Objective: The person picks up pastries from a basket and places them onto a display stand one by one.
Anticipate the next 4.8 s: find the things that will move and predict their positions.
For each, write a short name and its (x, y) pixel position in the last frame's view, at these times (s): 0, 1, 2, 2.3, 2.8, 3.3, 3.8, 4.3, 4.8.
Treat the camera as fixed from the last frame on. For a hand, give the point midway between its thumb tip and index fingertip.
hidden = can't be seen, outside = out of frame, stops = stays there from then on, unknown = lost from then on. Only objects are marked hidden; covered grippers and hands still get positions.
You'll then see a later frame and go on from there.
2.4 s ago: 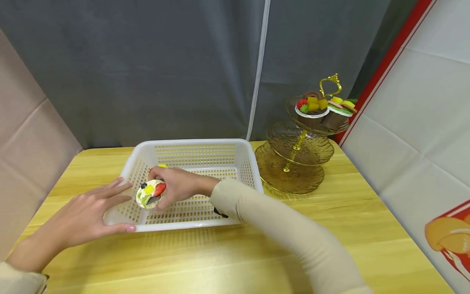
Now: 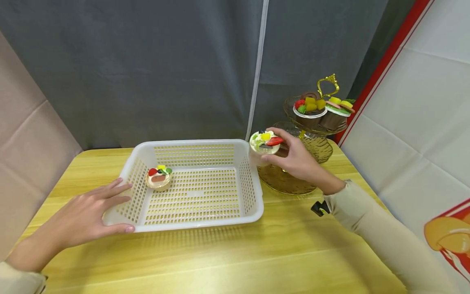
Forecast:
round cream cake with kiwi and strawberry slice: (265, 145) (295, 145) (315, 148) stops
right hand: (264, 144) (297, 142) (316, 143) (319, 144) (327, 146) (317, 155) (280, 152) (242, 153) (216, 153)

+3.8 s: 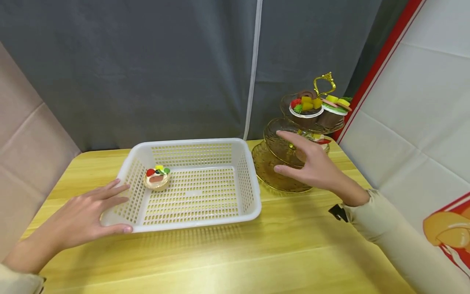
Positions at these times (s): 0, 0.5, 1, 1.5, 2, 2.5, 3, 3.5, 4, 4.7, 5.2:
cream tart with strawberry and mixed fruit: (156, 178) (156, 178) (156, 178) (156, 178) (156, 178) (156, 178) (156, 178) (157, 176) (156, 176) (157, 174) (164, 171)
right hand: (277, 150) (239, 152) (213, 153) (193, 158) (173, 165) (163, 170) (158, 173) (153, 174) (152, 176) (154, 174) (162, 174)

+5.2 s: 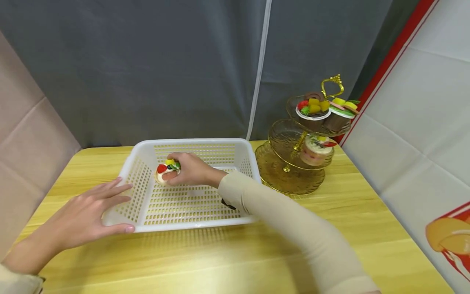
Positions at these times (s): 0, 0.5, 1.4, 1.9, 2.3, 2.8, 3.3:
cream tart with strawberry and mixed fruit: (167, 171) (183, 163) (232, 144) (262, 143) (278, 146) (288, 145) (292, 143)
right hand: (165, 173) (180, 162) (231, 142) (263, 141) (279, 143) (289, 144) (293, 142)

